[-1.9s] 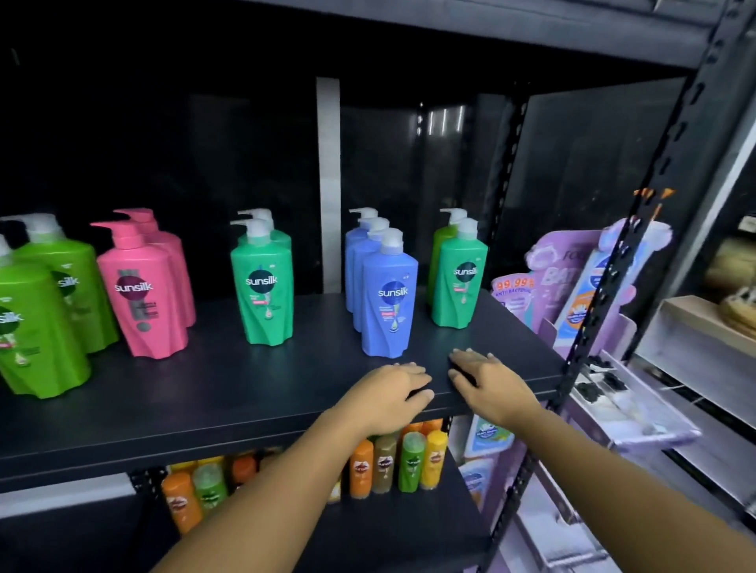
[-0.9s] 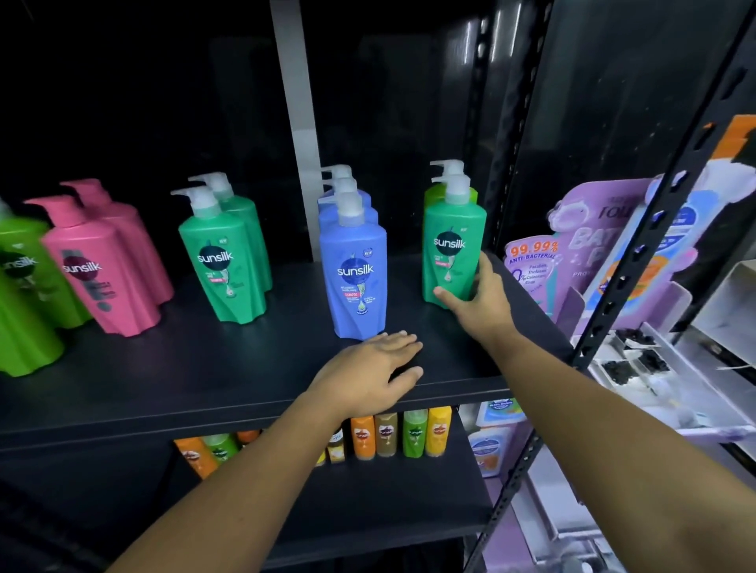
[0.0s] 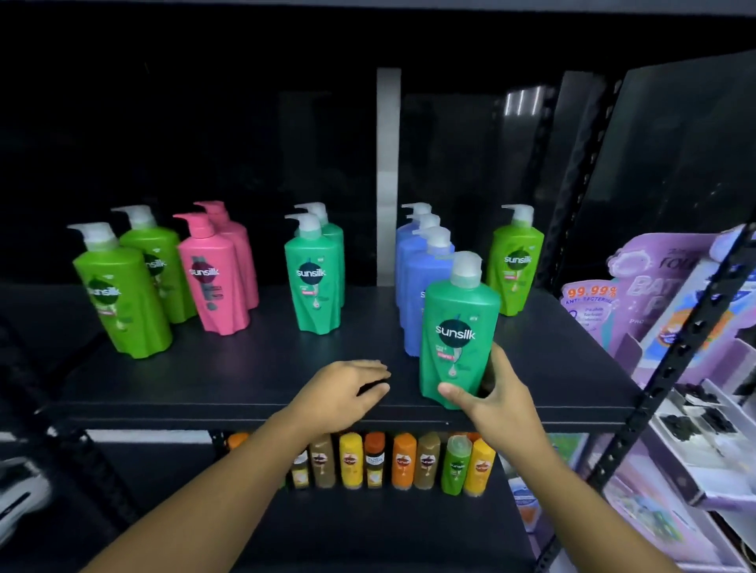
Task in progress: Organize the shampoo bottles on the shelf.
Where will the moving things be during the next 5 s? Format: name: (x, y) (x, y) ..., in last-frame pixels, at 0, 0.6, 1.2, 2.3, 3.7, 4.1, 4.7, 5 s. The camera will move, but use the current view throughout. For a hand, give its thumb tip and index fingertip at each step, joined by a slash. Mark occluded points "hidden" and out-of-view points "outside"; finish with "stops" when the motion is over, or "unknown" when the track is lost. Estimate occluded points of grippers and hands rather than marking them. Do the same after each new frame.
teal Sunsilk pump bottle: (456, 340) (304, 310) (304, 304) (310, 299) stops
lime green Sunsilk pump bottle: (123, 299) (123, 299) (123, 299) (123, 299) (278, 329) (291, 328) (441, 342) (515, 332)
left hand: (384, 384)/(388, 367) (275, 364)/(277, 342) (270, 360)/(269, 341) (173, 357)/(172, 359) (237, 369)/(252, 357) (246, 384)/(266, 361) (409, 386)/(419, 368) (468, 383)/(473, 354)
right hand: (441, 388)/(467, 339) (300, 352)/(323, 315) (308, 349)/(329, 310) (265, 387)/(264, 362) (248, 392)/(286, 319) (265, 394)/(293, 330) (420, 382)/(456, 325) (500, 367)/(529, 328)

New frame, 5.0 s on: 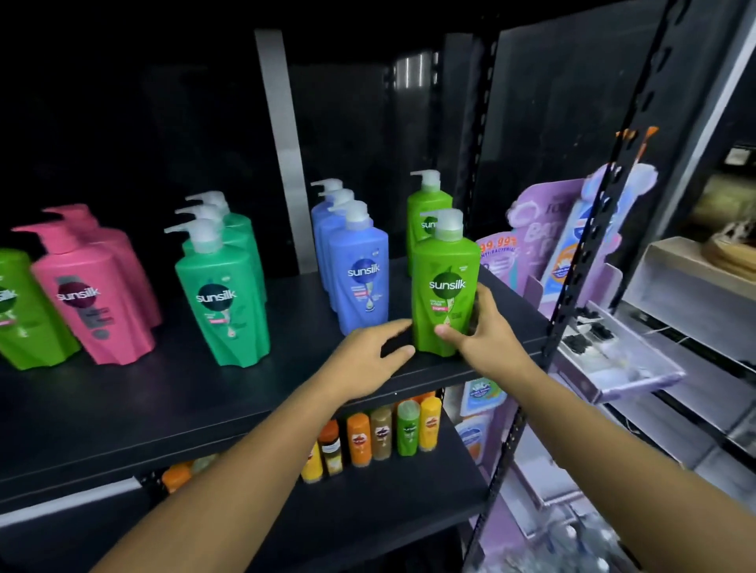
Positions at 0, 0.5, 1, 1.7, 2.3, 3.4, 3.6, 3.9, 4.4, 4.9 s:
lime green Sunsilk pump bottle: (444, 292) (454, 257) (451, 249) (449, 245) (440, 242) stops
lime green Sunsilk pump bottle: (24, 310) (24, 310) (24, 310) (24, 310) (24, 310) (24, 310) (24, 310) (24, 310) (24, 310) (3, 302)
left hand: (411, 350)/(410, 321) (436, 349)/(434, 324) (444, 347)/(436, 323) (445, 346)/(435, 322) (444, 343)/(437, 320) (221, 405)/(220, 384) (158, 423)/(160, 398) (95, 424)/(95, 402) (76, 400)/(46, 374) (50, 348)/outside
right hand: (437, 327)/(456, 285) (447, 290)/(457, 262) (450, 288)/(454, 261) (450, 281)/(463, 261) (452, 278)/(468, 259) (276, 390)/(250, 376) (200, 413)/(181, 393) (149, 413)/(131, 396) (133, 413)/(126, 386) (132, 413)/(129, 382)

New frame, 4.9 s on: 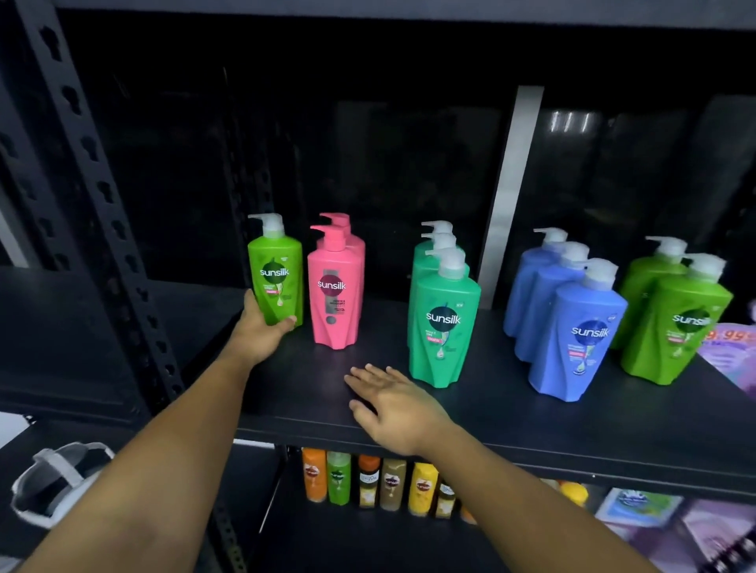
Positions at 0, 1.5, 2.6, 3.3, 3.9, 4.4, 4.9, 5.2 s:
lime green Sunsilk pump bottle: (276, 278) (358, 341) (570, 380) (687, 367) (682, 352) stops
left hand: (295, 322)/(265, 295) (347, 384)/(344, 351) (528, 440)/(523, 412) (648, 433)/(631, 403) (638, 417)/(628, 406) (616, 392)/(557, 336) (598, 386)/(559, 336) (597, 385)/(554, 345)
right hand: (354, 400)/(347, 370) (347, 409)/(376, 339) (548, 435)/(589, 383) (678, 416)/(716, 388) (678, 399)/(714, 369) (684, 397)/(724, 362) (683, 394)/(726, 361) (683, 393)/(749, 361)

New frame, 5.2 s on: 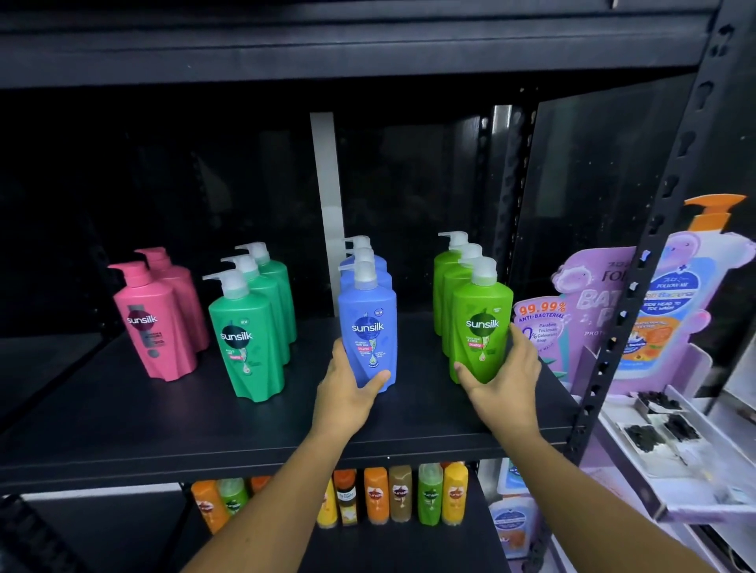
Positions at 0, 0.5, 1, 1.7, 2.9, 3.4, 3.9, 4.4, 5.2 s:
left hand: (386, 373)/(354, 343) (338, 413)/(325, 383) (283, 439)/(276, 409) (218, 502)/(226, 460) outside outside outside outside outside/(287, 554)
right hand: (458, 368)/(505, 331) (435, 400)/(444, 392) (360, 442)/(359, 414) (259, 519)/(265, 465) outside outside outside outside outside/(300, 557)

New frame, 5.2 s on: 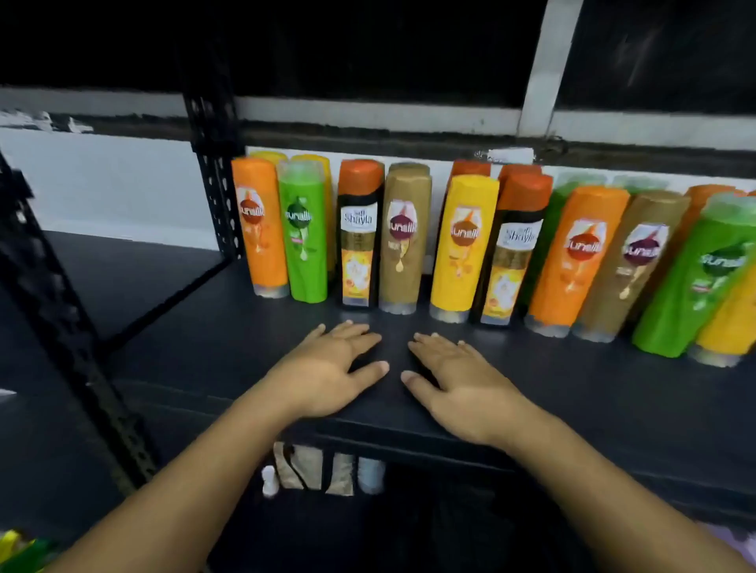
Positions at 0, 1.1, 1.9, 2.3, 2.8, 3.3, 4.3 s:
orange Sunsilk conditioner bottle: (260, 227) (260, 227) (260, 227) (260, 227) (263, 230) (248, 233) (347, 262)
small green Sunsilk bottle: (304, 230) (304, 230) (304, 230) (306, 238) (308, 228) (290, 237) (408, 265)
left hand: (385, 362)/(381, 331) (366, 358)/(364, 359) (350, 375)/(354, 347) (244, 281)/(225, 251) (268, 279)/(238, 229) (265, 287)/(241, 248) (358, 323)/(331, 265)
right hand: (405, 369)/(408, 334) (397, 384)/(397, 356) (373, 377)/(368, 347) (283, 312)/(305, 271) (279, 278)/(315, 244) (255, 295)/(294, 260) (380, 331)/(413, 297)

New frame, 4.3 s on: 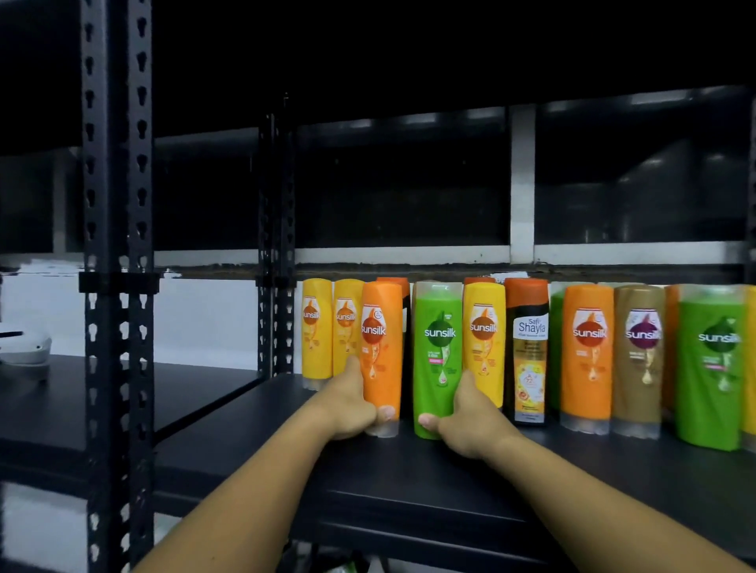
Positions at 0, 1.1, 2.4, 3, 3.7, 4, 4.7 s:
yellow Sunsilk conditioner bottle: (484, 340) (484, 340) (478, 346) (476, 346) (477, 375) (408, 372) (311, 346)
left hand: (395, 410)/(367, 360) (379, 407)/(374, 373) (391, 418)/(370, 404) (391, 418)/(369, 403) (391, 420)/(367, 427) (364, 425)/(363, 420) (309, 372)/(306, 353)
right hand: (416, 418)/(445, 385) (465, 392)/(491, 362) (462, 383)/(473, 368) (460, 387)/(482, 376) (465, 427)/(484, 403) (394, 425)/(410, 392) (307, 401)/(321, 382)

